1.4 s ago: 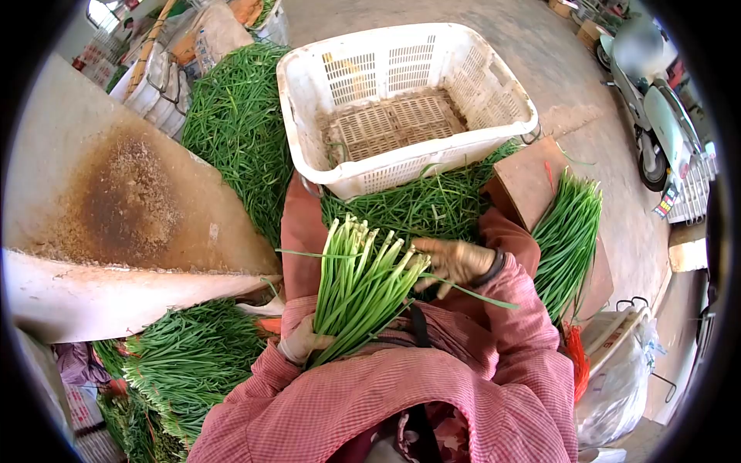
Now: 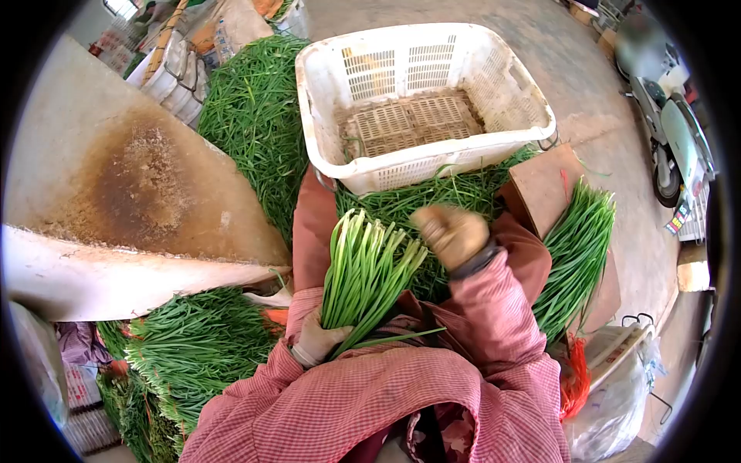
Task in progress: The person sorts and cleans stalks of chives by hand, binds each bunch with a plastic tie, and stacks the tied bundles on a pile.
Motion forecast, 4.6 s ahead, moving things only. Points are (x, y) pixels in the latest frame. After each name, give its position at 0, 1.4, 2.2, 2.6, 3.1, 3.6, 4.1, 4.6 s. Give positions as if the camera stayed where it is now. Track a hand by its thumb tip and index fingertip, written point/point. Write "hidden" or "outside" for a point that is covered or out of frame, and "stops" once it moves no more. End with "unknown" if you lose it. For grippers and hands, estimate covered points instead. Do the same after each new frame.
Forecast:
bunch of green chives: (364, 278) (379, 274) (371, 274) (370, 275) (373, 275) (374, 274) (366, 284) (371, 278)
left hand: (351, 328)/(347, 307) (355, 317)/(343, 278) (358, 318)/(364, 289) (365, 314)/(363, 287) (366, 316)/(363, 290) (366, 315)/(361, 289) (341, 288)/(358, 293) (337, 293)/(354, 294)
right hand: (435, 202)/(436, 203) (436, 228)/(387, 225) (434, 263)/(426, 227) (413, 244)/(418, 231) (557, 166)/(540, 165) (421, 195)/(413, 198) (366, 240)/(368, 227) (512, 135)/(517, 130)

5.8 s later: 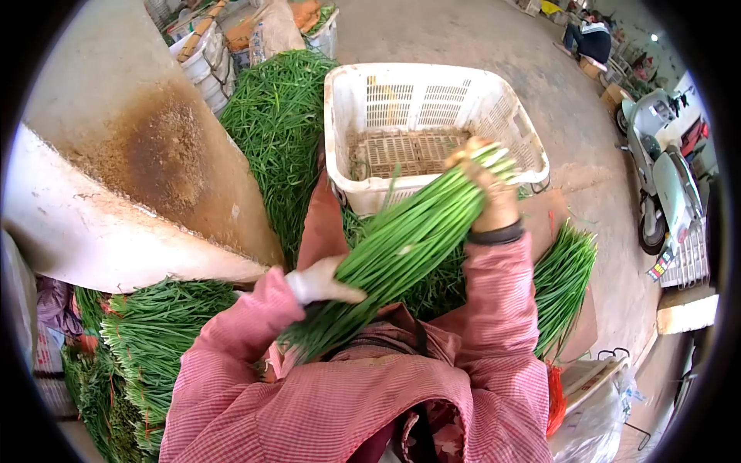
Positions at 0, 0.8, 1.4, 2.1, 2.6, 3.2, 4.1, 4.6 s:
bunch of green chives: (405, 241) (345, 288) (324, 268) (317, 246) (321, 242) (230, 146) (315, 251) (305, 254)
left hand: (358, 301)/(362, 253) (364, 244)/(384, 219) (317, 207)/(342, 193) (303, 200)/(333, 184) (318, 195)/(336, 181) (202, 101)/(204, 72) (395, 317)/(402, 312) (399, 316)/(410, 313)
right hand: (465, 163)/(468, 149) (347, 223)/(362, 138) (347, 280)/(342, 251) (338, 270)/(329, 259) (322, 230)/(346, 179) (417, 292)/(422, 279) (338, 231)/(335, 224) (312, 243)/(315, 232)

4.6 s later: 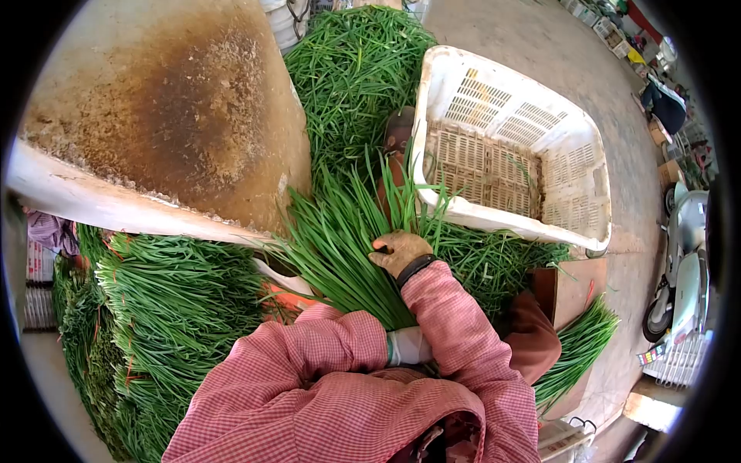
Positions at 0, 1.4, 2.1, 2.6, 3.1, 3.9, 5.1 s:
bunch of green chives: (353, 252) (357, 244) (352, 247) (353, 246) (364, 246) (389, 236) (385, 309)
left hand: (435, 351)/(445, 349) (443, 348)/(458, 343) (438, 350)/(450, 345) (438, 351)/(451, 344) (447, 347)/(458, 342) (384, 227)/(386, 149) (357, 382)/(396, 342)
right hand: (374, 256)/(378, 241) (398, 243)/(409, 225) (382, 248)/(386, 240) (381, 258)/(386, 250) (438, 242)/(429, 242) (387, 297)/(439, 202) (493, 243)/(484, 238)

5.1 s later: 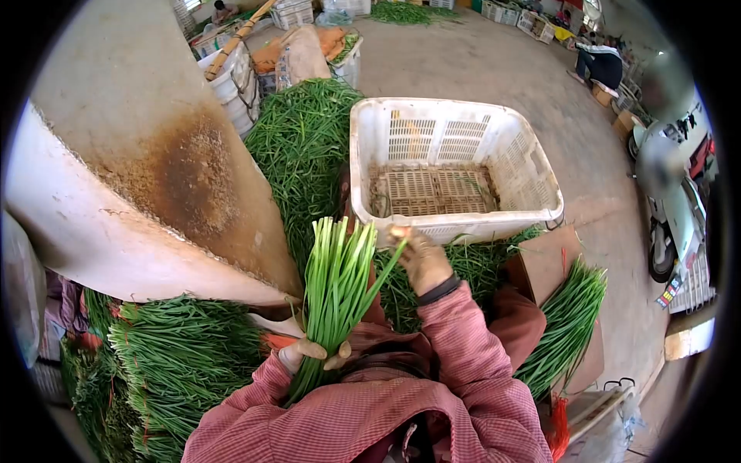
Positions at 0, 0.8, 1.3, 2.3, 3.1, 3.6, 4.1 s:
bunch of green chives: (333, 295) (344, 297) (355, 300) (357, 302) (368, 301) (361, 302) (363, 306)
single chive stalk: (399, 234) (397, 294) (433, 271) (467, 267) (412, 303) (429, 277) (445, 250)
left hand: (322, 356)/(354, 326) (317, 359)/(361, 331) (327, 356)/(371, 361) (338, 366)/(367, 344) (360, 366)/(358, 327) (355, 364)/(356, 331) (351, 365)/(361, 336)
right hand: (406, 227)/(400, 227) (385, 300)/(385, 303) (432, 271)/(433, 265) (475, 262)/(467, 257) (399, 311)/(404, 308) (522, 230)/(529, 230) (427, 258)/(421, 260)

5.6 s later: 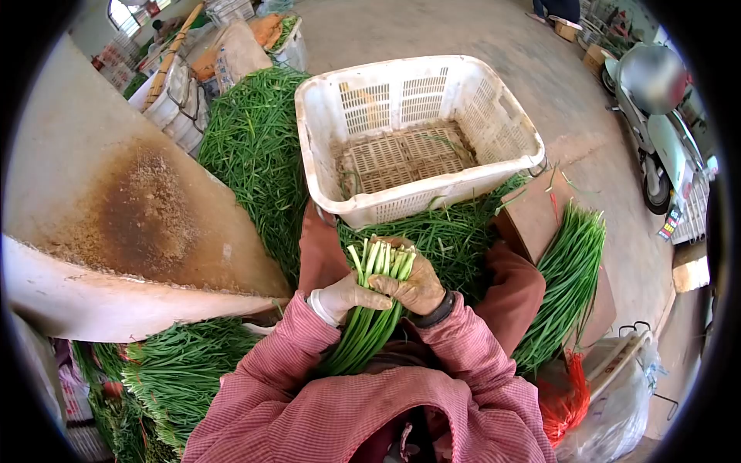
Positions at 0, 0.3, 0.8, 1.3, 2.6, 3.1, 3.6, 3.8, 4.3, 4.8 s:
bunch of green chives: (373, 307) (368, 301) (350, 331) (294, 221) (478, 260) (610, 308) (584, 250) (566, 271) (558, 263) hidden
left hand: (390, 307)/(403, 278) (391, 301)/(396, 269) (392, 288)/(399, 264) (211, 131)/(203, 115) (420, 166)/(441, 137) (602, 205)/(573, 193) (592, 245)/(566, 207) (592, 246)/(564, 210) (582, 258)/(566, 215) unknown
right hand: (374, 280)/(381, 242) (407, 225)/(382, 227) (356, 250)/(343, 220) (429, 274)/(442, 235) (459, 298)/(478, 252) (629, 271)/(631, 268) (578, 252)/(599, 248) (602, 269)/(611, 276) (571, 260)/(575, 258) (591, 283)/(586, 286)

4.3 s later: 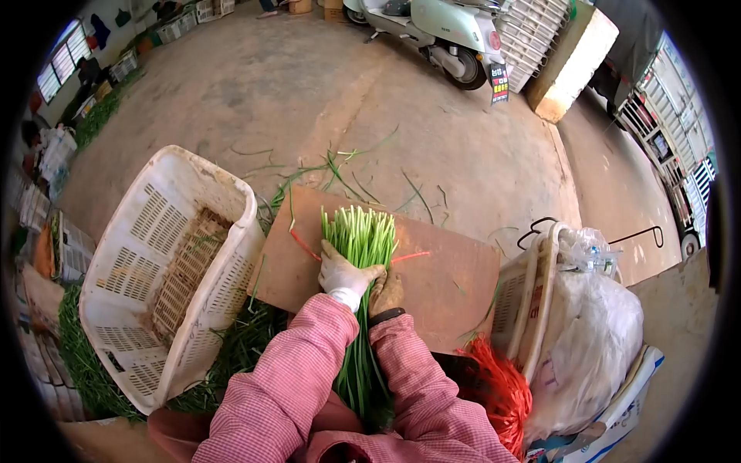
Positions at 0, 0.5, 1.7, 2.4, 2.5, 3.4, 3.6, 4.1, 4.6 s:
bunch of green chives: (364, 289) hidden (371, 299) stops
red plastic tie: (303, 244) (303, 244) (299, 240) (308, 244) (315, 249) (318, 259) (318, 258) (319, 258) (406, 254)
right hand: (380, 269)/(386, 258) (432, 257)/(430, 263) (416, 261)/(421, 259) (428, 262)/(431, 262) (439, 269)/(438, 266) (419, 255)/(429, 261) (426, 262)/(430, 266) (424, 264)/(423, 256) (410, 261)/(408, 255)

